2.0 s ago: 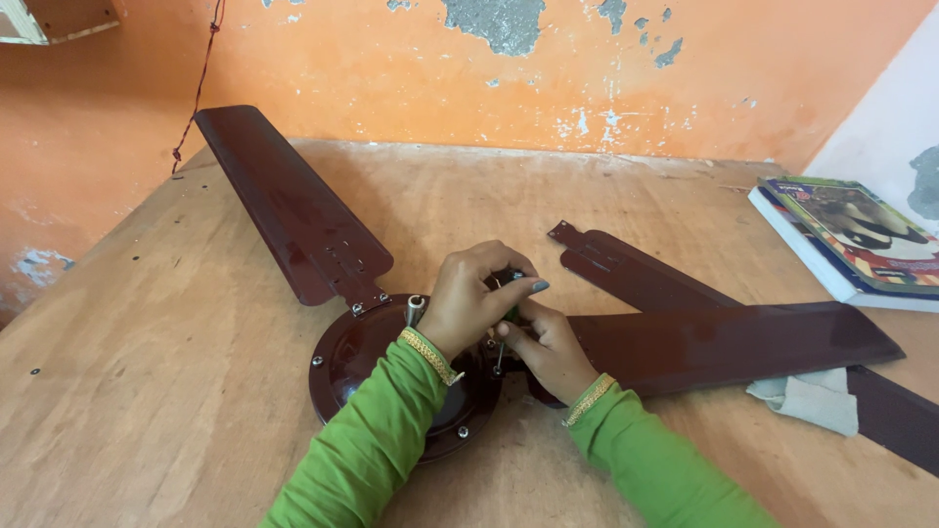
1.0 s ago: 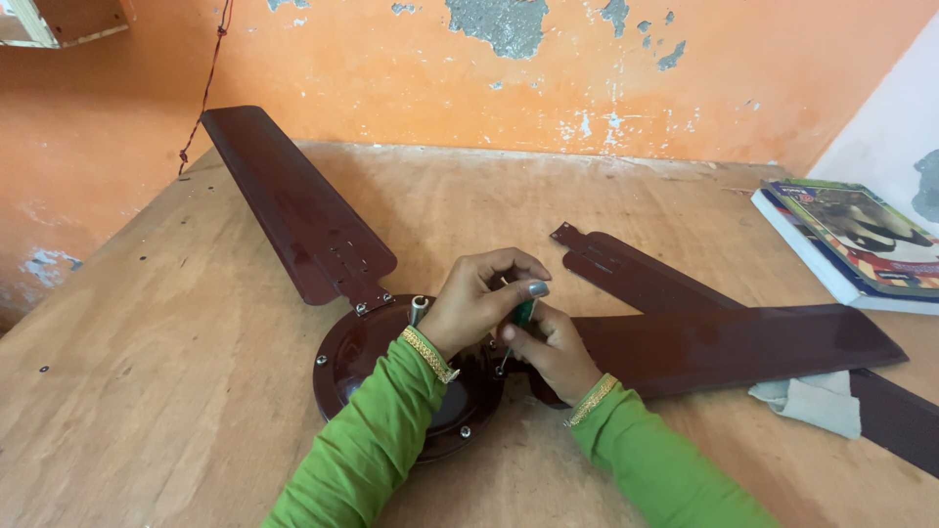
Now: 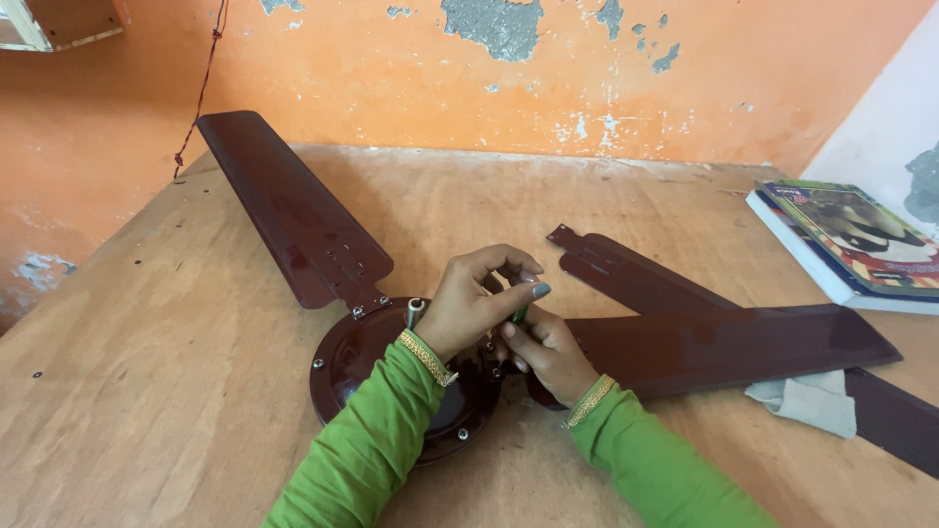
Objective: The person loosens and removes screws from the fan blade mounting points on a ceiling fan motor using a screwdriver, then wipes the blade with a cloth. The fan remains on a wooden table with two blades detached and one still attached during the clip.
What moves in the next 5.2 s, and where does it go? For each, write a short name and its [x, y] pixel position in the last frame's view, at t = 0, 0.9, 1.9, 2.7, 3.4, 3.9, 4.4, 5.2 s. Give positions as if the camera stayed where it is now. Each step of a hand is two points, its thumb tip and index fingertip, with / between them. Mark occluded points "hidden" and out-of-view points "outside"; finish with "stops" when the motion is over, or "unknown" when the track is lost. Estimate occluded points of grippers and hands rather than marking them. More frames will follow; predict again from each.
left hand: [542, 289]/[538, 272] [536, 281]/[532, 267] [545, 291]/[512, 285] [539, 278]/[504, 295] [544, 283]/[515, 284] stops

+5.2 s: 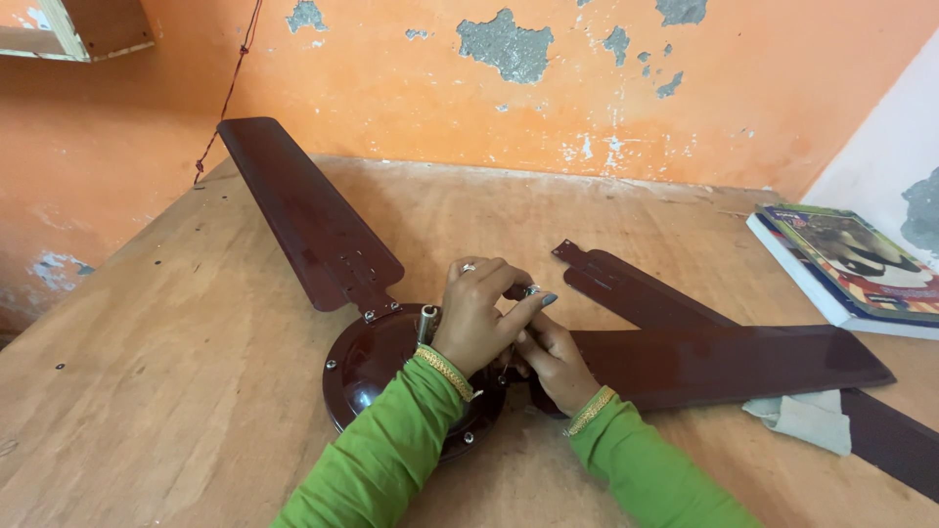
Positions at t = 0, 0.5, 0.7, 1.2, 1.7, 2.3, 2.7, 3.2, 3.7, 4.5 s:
right hand: [517, 331]/[502, 326] [519, 332]/[508, 339] [520, 333]/[509, 337] [522, 328]/[507, 319] [517, 326]/[503, 326] [514, 328]/[500, 338] [513, 328]/[499, 322] [512, 330]/[494, 328] [510, 332]/[495, 331] [508, 348]/[498, 334]

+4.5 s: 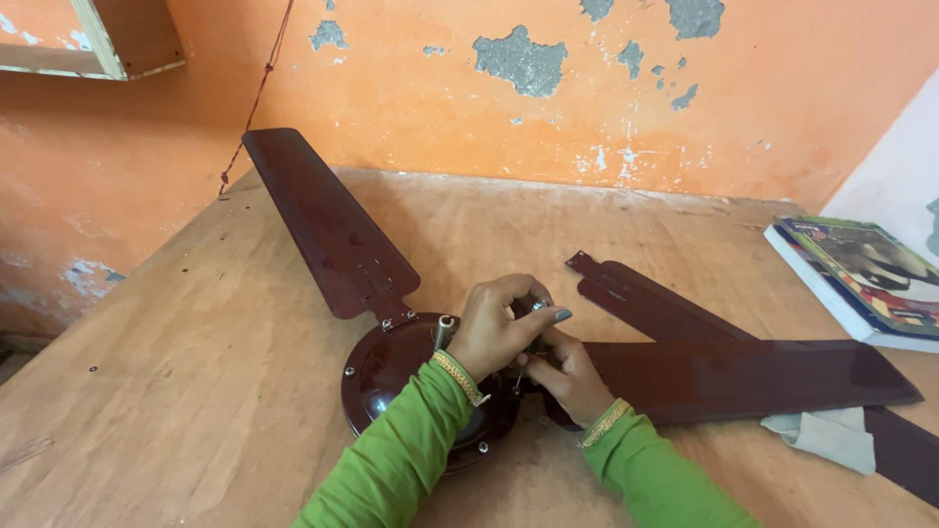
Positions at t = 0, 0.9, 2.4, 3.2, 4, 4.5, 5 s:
right hand: [523, 359]/[513, 345] [536, 353]/[527, 340] [526, 359]/[521, 340] [533, 354]/[518, 351] [520, 359]/[518, 343] [526, 354]/[520, 344] [529, 352]/[522, 328]

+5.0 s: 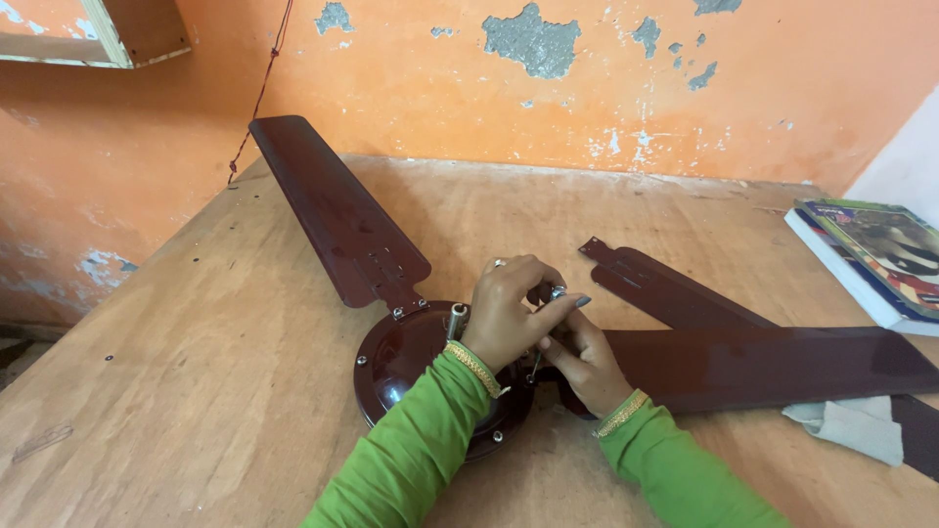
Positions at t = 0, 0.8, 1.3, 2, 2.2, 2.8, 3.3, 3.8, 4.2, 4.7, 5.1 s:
green-handled screwdriver: [547, 326] [552, 325] [549, 322] [546, 325] [553, 320] [546, 325] [547, 324] [544, 326] [559, 315] [554, 307] [549, 305]
left hand: [580, 300]/[554, 291] [582, 303]/[562, 294] [581, 300]/[553, 295] [558, 319]/[551, 294] [556, 319]/[556, 291] [561, 320]/[552, 293] [560, 317]/[562, 283] [561, 317]/[563, 295] [557, 311]/[556, 269] [543, 307]/[560, 275] [552, 309]/[559, 247]
right hand: [543, 339]/[536, 315] [546, 341]/[543, 311] [546, 343]/[536, 321] [541, 344]/[533, 322] [547, 336]/[536, 312] [544, 343]/[532, 327] [544, 341]/[535, 326] [537, 348]/[535, 333] [545, 329]/[543, 319] [550, 317]/[544, 293] [548, 322]/[538, 303]

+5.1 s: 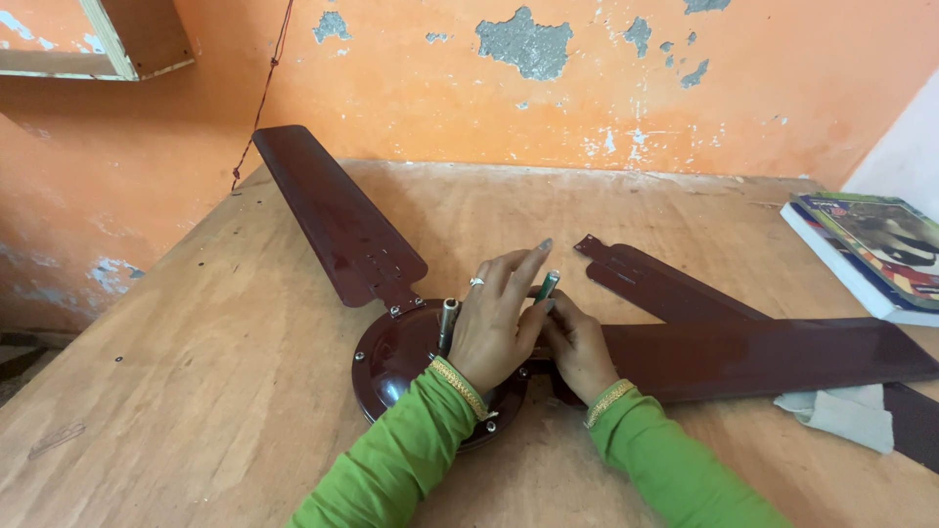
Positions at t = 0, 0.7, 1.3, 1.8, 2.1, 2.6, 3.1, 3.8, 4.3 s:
left hand: [540, 303]/[545, 243] [536, 303]/[548, 262] [538, 304]/[550, 263] [535, 298]/[542, 266] [532, 296]/[543, 268] [534, 292]/[547, 263] [563, 283]/[556, 267] [557, 255]/[539, 294] [559, 280]/[561, 248]
right hand: [541, 317]/[531, 299] [533, 326]/[528, 308] [537, 323]/[529, 309] [533, 324]/[528, 312] [534, 324]/[529, 310] [530, 323]/[527, 314] [537, 330]/[528, 325] [527, 334]/[521, 326] [539, 328]/[528, 311]

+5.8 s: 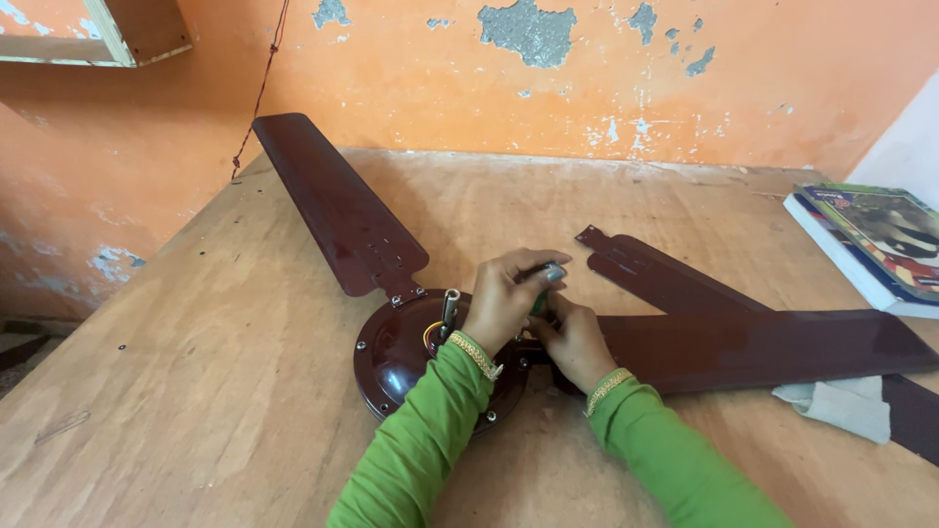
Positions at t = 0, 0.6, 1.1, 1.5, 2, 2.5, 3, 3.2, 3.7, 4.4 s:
green-handled screwdriver: [540, 301] [542, 298] [542, 293] [540, 292] [547, 293] [591, 273] [560, 286] [542, 288] stops
left hand: [556, 276]/[566, 258] [564, 276]/[557, 254] [569, 276]/[553, 258] [558, 269]/[556, 251] [567, 273]/[568, 260] [561, 265]/[546, 219] [545, 255]/[538, 241] [570, 277]/[562, 252] [562, 272]/[555, 252] [564, 270]/[561, 255]
right hand: [530, 323]/[531, 310] [533, 321]/[528, 294] [537, 321]/[534, 296] [537, 319]/[529, 288] [539, 317]/[537, 295] [567, 289]/[562, 287] [541, 301]/[541, 284] [537, 317]/[534, 293] [537, 315]/[532, 291] [539, 315]/[537, 283]

